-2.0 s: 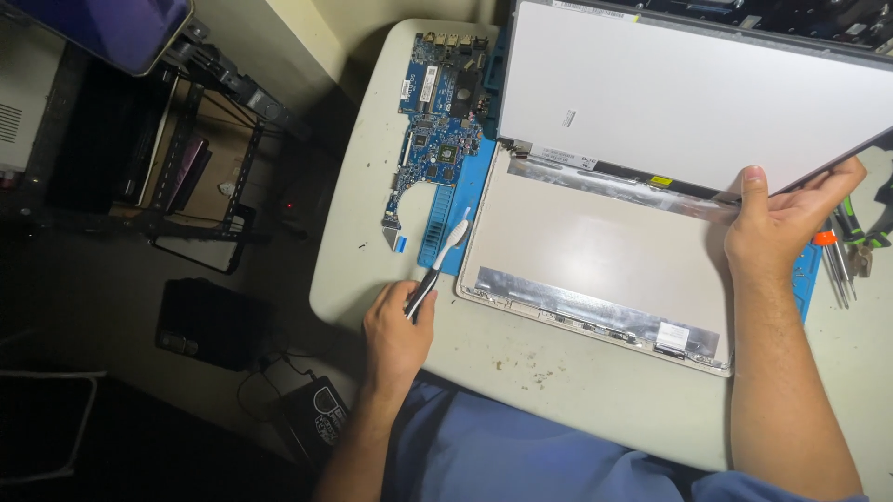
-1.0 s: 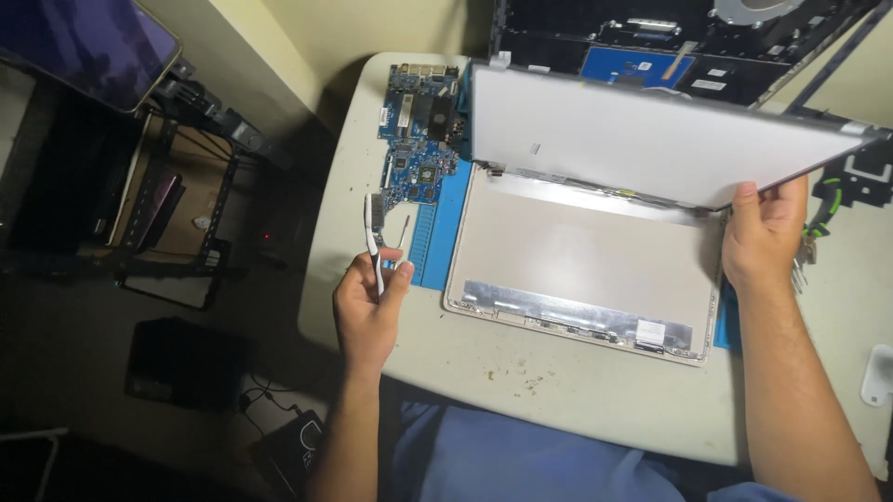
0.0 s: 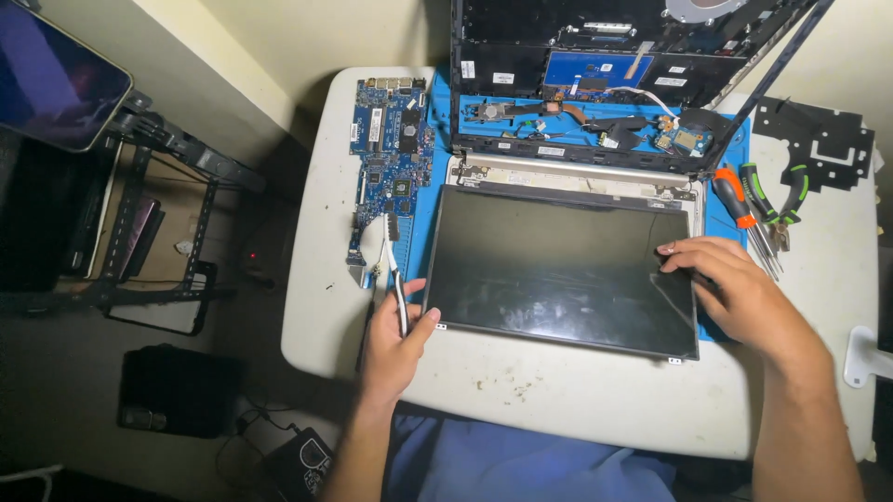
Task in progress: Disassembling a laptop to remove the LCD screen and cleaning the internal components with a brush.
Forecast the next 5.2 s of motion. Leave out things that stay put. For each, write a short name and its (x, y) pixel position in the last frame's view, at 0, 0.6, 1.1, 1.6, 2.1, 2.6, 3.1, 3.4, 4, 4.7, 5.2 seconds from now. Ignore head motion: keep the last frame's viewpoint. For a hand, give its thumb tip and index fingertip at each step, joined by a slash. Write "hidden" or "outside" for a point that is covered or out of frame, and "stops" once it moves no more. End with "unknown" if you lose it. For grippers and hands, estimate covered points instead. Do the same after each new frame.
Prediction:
white and black toothbrush: (393, 272) (407, 279) (418, 292) (421, 282) (441, 285) (422, 255) (440, 190) (444, 189) (441, 250) (410, 252) (403, 256)
silver laptop lid cover: (572, 181) (572, 181) (572, 181) (572, 181) (572, 181) (572, 181) (572, 181) (572, 181) (593, 174) (598, 178) (614, 171)
left hand: (434, 311)/(426, 283) (440, 313)/(432, 293) (443, 323)/(432, 302) (430, 317)/(411, 301) (464, 341)/(426, 299) (405, 294)/(403, 268) (422, 235)/(430, 203) (430, 241)/(433, 207) (451, 285)/(425, 263) (440, 291)/(429, 279) (432, 293)/(420, 281)
right hand: (700, 286)/(668, 274) (479, 194)/(480, 171) (503, 167)/(473, 152) (481, 228)/(488, 210) (521, 359)/(520, 284) (525, 343)/(528, 285) (526, 345)/(526, 286) (527, 344)/(525, 287) (648, 283)/(686, 262) (659, 290)/(694, 281) (701, 313)/(722, 304)

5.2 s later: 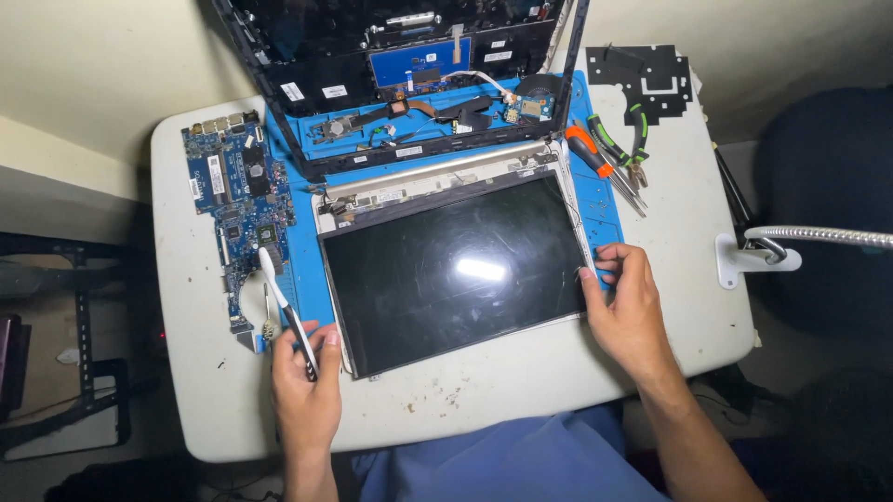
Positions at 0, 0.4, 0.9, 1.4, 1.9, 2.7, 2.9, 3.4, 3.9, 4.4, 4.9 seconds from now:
white and black toothbrush: (287, 310) (278, 313) (294, 313) (378, 211) (416, 203) (507, 186) (515, 188) (543, 201) (539, 196) (545, 200) (532, 177)
LCD screen panel: (452, 276) (449, 280) (448, 292) (455, 299) (464, 294) stops
silver laptop lid cover: (438, 180) (434, 183) (428, 201) (446, 207) (478, 196) stops
left hand: (330, 338)/(317, 327) (325, 343)/(312, 336) (322, 343)/(311, 337) (332, 230)/(359, 212) (381, 219)/(404, 205) (478, 199)/(502, 188) (476, 203)/(498, 190) (503, 222)/(516, 213) (505, 241)/(513, 205) (512, 244)/(522, 207) (493, 175)/(502, 179)
right hand: (588, 273)/(604, 259) (570, 291)/(599, 277) (566, 316)/(597, 295) (508, 264)/(534, 205) (510, 265)/(545, 204) (510, 268)/(564, 222) stops

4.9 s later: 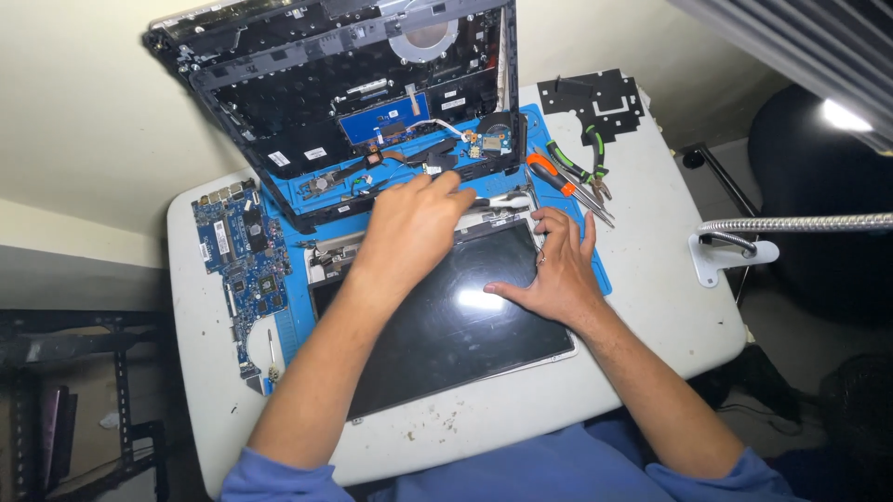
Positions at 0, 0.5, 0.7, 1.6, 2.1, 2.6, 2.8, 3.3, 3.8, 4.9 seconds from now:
white and black toothbrush: (488, 202) (487, 184) (499, 189) (508, 236) (515, 252) (509, 270) (509, 280) (513, 290) (540, 338) (293, 293)
LCD screen panel: (438, 315) (442, 314) (442, 315) (436, 317) (436, 308) (436, 308) (436, 308) (436, 308) (436, 308) (421, 324)
left hand: (453, 205)/(463, 207) (452, 178)/(461, 186) (466, 183)/(476, 188) (478, 249)/(480, 255) (486, 274)/(489, 273) (478, 284)/(483, 287) (477, 295)/(482, 297) (476, 305)/(490, 300) (500, 345)/(515, 344) (285, 326)/(279, 309)
right hand: (488, 287)/(533, 237) (487, 288)/(532, 238) (489, 287)/(534, 237) (491, 284)/(547, 236) (583, 219)/(576, 218) (559, 229)/(560, 222) (544, 236)/(558, 218) (525, 251)/(548, 220) (526, 251)/(549, 220) (510, 267)/(524, 234)

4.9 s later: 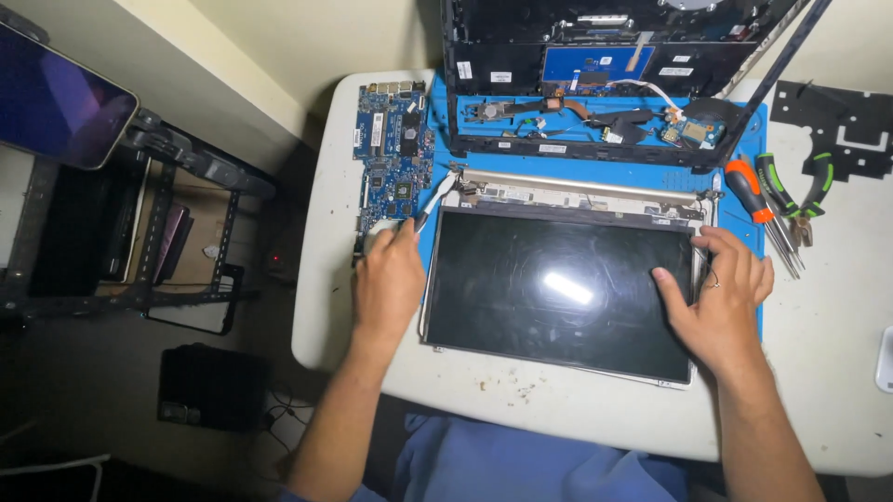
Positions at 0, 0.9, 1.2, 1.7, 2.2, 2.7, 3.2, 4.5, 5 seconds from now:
white and black toothbrush: (428, 209) (434, 208) (428, 269) (432, 282) (420, 256) (422, 250) (413, 243) (424, 246) (427, 248)
LCD screen panel: (558, 293) (564, 288) (566, 289) (566, 283) (564, 282) (567, 285) (564, 280) (568, 274) (568, 271)
left hand: (412, 238)/(409, 220) (416, 249)/(418, 235) (468, 332)/(413, 299) (461, 344)/(418, 305) (451, 303)/(428, 298) (448, 298)/(432, 286) (436, 279)/(435, 280) (438, 281)/(435, 269) (440, 285)/(436, 275)
right hand: (662, 274)/(696, 245) (642, 278)/(681, 231) (643, 280)/(681, 231) (639, 279)/(697, 243) (638, 280)/(703, 251) (636, 281)/(706, 251) (638, 279)/(706, 254) (701, 290)/(725, 284) (711, 344)/(729, 322)

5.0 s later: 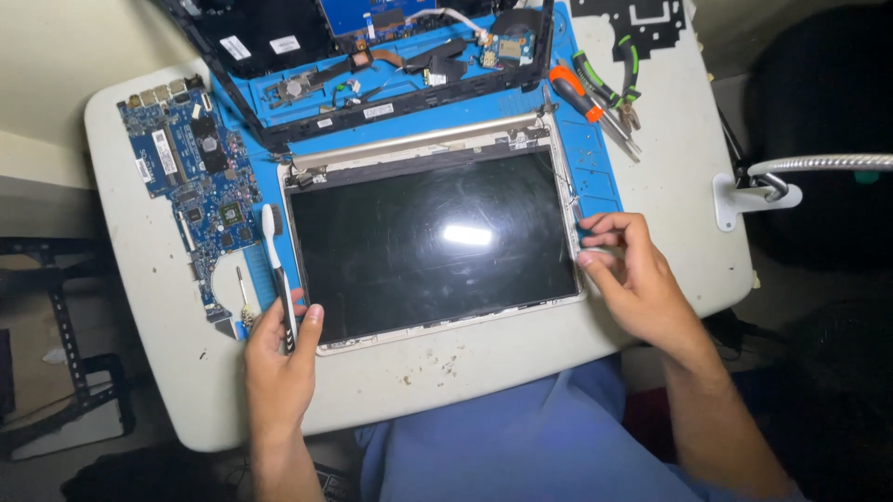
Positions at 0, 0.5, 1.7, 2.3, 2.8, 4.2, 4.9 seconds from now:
white and black toothbrush: (280, 273) (285, 278) (285, 278) (270, 290) (246, 286) (244, 288) (283, 273)
left hand: (312, 309)/(308, 296) (322, 316)/(308, 306) (304, 313)/(311, 298) (317, 327)/(305, 323) (319, 321)/(292, 316) (308, 314)/(283, 329) (343, 327)/(291, 312)
right hand: (586, 259)/(594, 232) (529, 311)/(560, 255) (539, 294)/(577, 282) (593, 263)/(616, 240) (577, 258)/(576, 220) (564, 256)/(566, 229) (549, 303)/(561, 218)

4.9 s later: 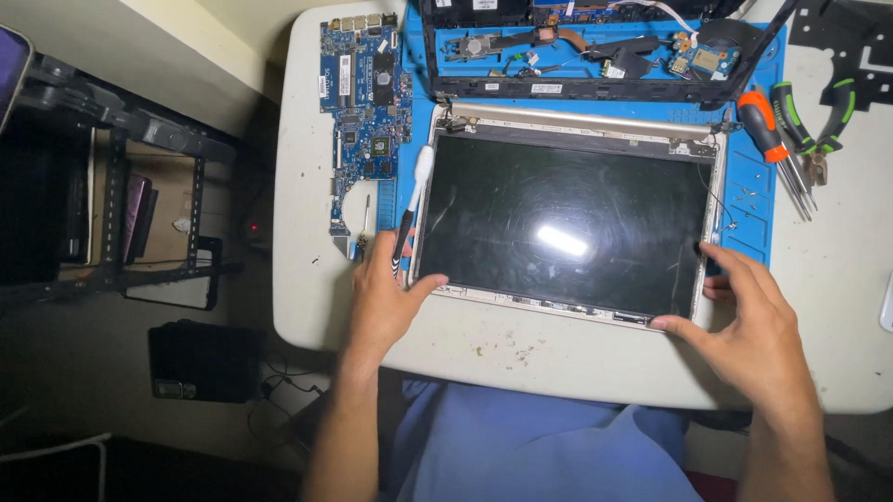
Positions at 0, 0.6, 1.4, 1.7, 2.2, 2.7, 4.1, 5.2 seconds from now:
white and black toothbrush: (410, 211) (417, 228) (432, 214) (476, 231) (405, 195) (413, 224) (415, 153) (421, 156)
left hand: (445, 278)/(405, 248) (419, 278)/(407, 248) (424, 256)/(413, 239) (438, 276)/(464, 242) (385, 250)/(397, 204) (404, 287)/(407, 239) (404, 214)/(406, 169) (420, 219)/(417, 173)
right hand: (657, 326)/(703, 246) (659, 329)/(707, 246) (600, 307)/(620, 257) (545, 244)/(557, 176) (546, 234)/(560, 168) (536, 251)/(539, 181) (509, 177)/(519, 121) (487, 163)/(493, 122)

